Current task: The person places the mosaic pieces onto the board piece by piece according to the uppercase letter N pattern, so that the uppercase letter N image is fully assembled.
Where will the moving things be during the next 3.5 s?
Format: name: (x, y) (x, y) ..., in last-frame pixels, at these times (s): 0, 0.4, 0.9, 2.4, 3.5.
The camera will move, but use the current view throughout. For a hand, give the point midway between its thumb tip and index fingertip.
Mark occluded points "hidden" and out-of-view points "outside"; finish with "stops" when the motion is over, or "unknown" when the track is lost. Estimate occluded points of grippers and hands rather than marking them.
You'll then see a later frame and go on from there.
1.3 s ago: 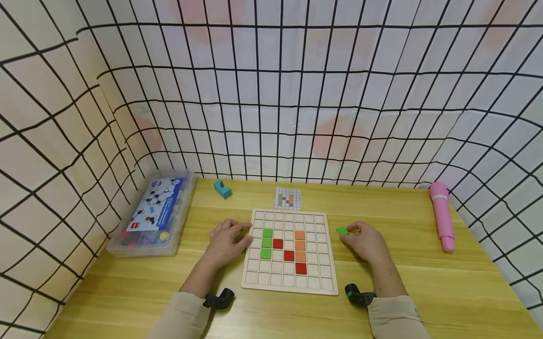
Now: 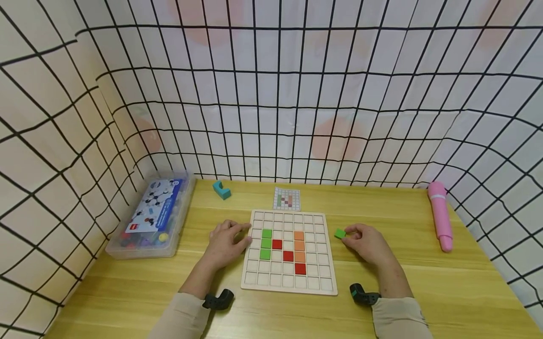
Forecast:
green square mosaic tile: (340, 234) (337, 232) (327, 230) (279, 253) (265, 266)
right hand: (347, 236) (343, 233) (333, 232) (286, 256) (272, 267)

